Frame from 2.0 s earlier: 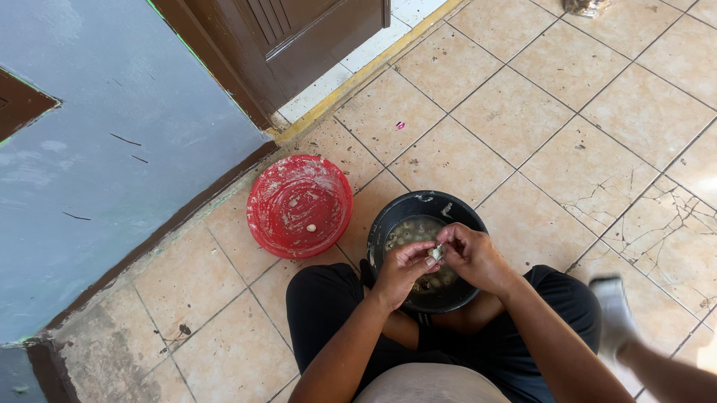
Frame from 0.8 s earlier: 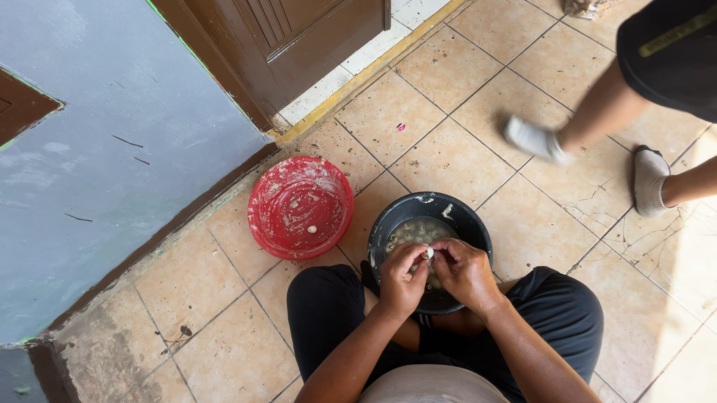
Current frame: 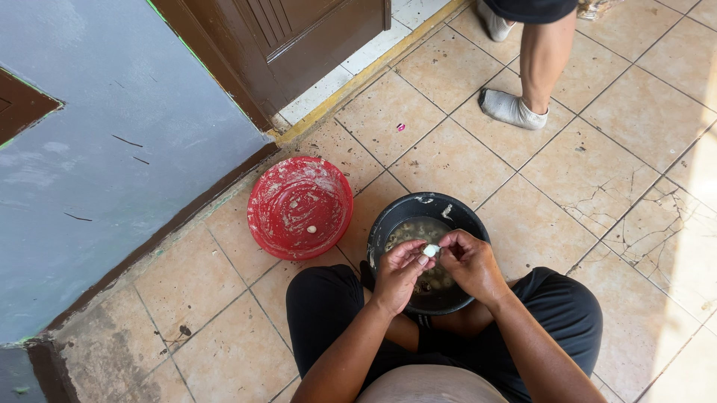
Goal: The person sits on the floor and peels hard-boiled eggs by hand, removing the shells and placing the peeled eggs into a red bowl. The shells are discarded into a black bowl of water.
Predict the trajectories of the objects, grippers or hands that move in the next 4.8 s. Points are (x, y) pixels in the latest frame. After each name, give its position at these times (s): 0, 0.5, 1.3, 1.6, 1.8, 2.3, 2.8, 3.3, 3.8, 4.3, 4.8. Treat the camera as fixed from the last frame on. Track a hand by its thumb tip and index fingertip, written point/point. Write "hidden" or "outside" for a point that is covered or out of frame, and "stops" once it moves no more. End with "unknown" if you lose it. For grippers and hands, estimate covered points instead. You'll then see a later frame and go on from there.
small quail egg: (431, 251) (425, 254) (422, 249) (423, 250) (424, 252) (426, 248) (422, 251) (314, 224) (325, 194) stops
left hand: (425, 257)/(427, 243) (421, 252)/(427, 242) (421, 250)/(428, 236) (425, 252)/(428, 239) (428, 253)/(429, 240) (424, 255)/(428, 242) (419, 255)/(426, 247) (307, 212)/(312, 215) (360, 241)/(364, 239) (440, 262)/(438, 245) (431, 258)/(432, 245)
right hand: (443, 250)/(441, 246) (445, 247)/(444, 244) (432, 256)/(431, 243) (433, 252)/(427, 243) (433, 252)/(429, 242) (437, 250)/(435, 244) (456, 240)/(452, 238) (442, 273)/(446, 267) (439, 280)/(424, 266) (447, 248)/(439, 250) (441, 255)/(443, 247)

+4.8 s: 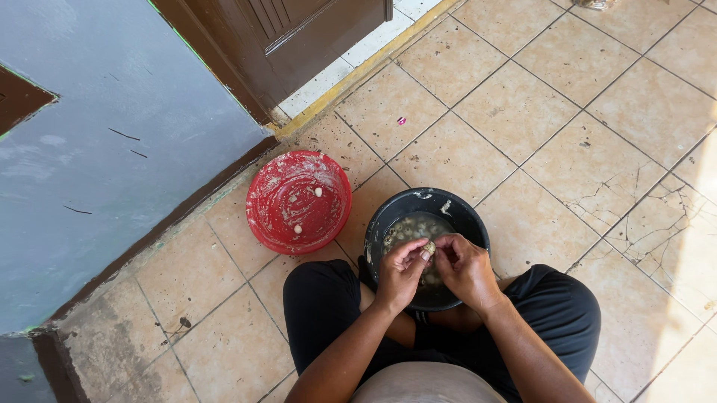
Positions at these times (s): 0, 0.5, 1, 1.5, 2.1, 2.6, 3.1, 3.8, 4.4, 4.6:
left hand: (427, 255)/(428, 242) (430, 257)/(430, 244) (425, 254)/(429, 240) (424, 263)/(426, 247) (431, 269)/(428, 252) (433, 271)/(433, 252) (423, 255)/(428, 248) (424, 260)/(427, 247) stops

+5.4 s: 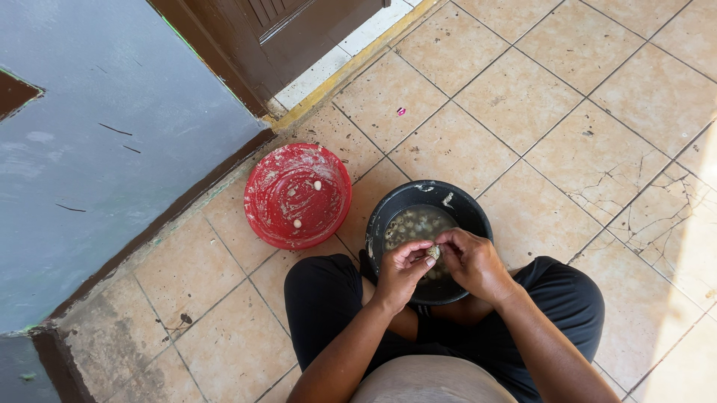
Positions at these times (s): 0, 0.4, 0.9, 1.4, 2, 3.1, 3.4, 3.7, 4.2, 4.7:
small quail egg: (432, 253) (428, 250) (422, 245) (401, 232) (422, 251) (422, 245) (410, 243) (334, 221) (312, 191) (312, 191)
left hand: (433, 259)/(435, 244) (430, 257)/(432, 239) (415, 246)/(420, 234) (393, 234)/(396, 223) (422, 249)/(422, 242) (427, 250)/(428, 236) (403, 241)/(411, 234) (326, 214)/(332, 209) (312, 222)/(318, 219) (413, 244)/(415, 235)
right hand: (444, 250)/(441, 243) (444, 248)/(440, 242) (454, 236)/(451, 231) (438, 253)/(435, 251) (431, 253)/(428, 243) (436, 243)/(434, 238) (449, 235)/(444, 232) (450, 249)/(444, 241) (434, 232)/(432, 219) (428, 250)/(426, 237)

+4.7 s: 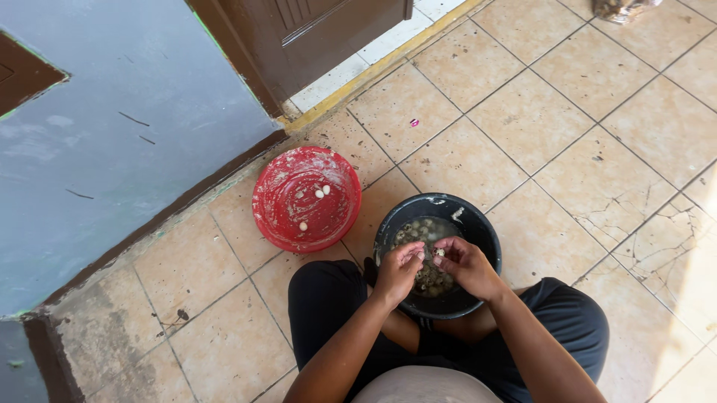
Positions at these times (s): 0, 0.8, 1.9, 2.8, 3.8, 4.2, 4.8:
small quail egg: hidden hidden (405, 283) (473, 261) (451, 243) (452, 249) (448, 250)
left hand: (421, 253)/(423, 244) (390, 252)/(386, 243) (397, 252)/(396, 252) (421, 257)/(418, 252) (450, 248)/(450, 234) (452, 253)/(452, 241) (447, 257)/(449, 241)
right hand: (435, 259)/(433, 247) (416, 282)/(409, 271) (405, 284)/(401, 282) (471, 262)/(464, 252) (462, 247)/(462, 237) (459, 249)/(466, 241) (462, 254)/(461, 246)

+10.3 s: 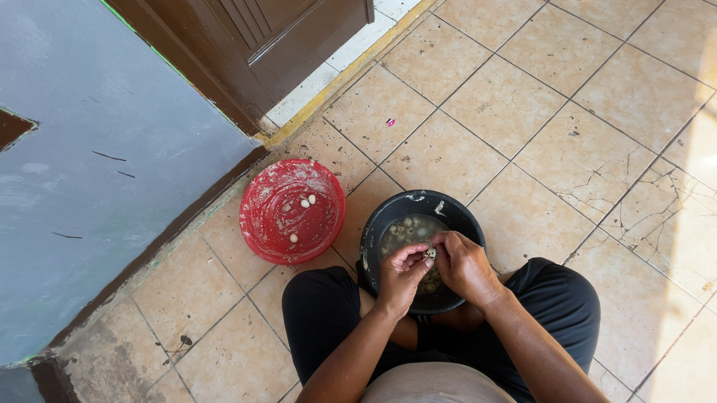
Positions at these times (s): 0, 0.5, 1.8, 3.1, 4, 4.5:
left hand: (431, 260)/(430, 246) (424, 257)/(424, 242) (418, 251)/(421, 244) (425, 257)/(423, 239) (432, 262)/(433, 247) (423, 253)/(426, 244)

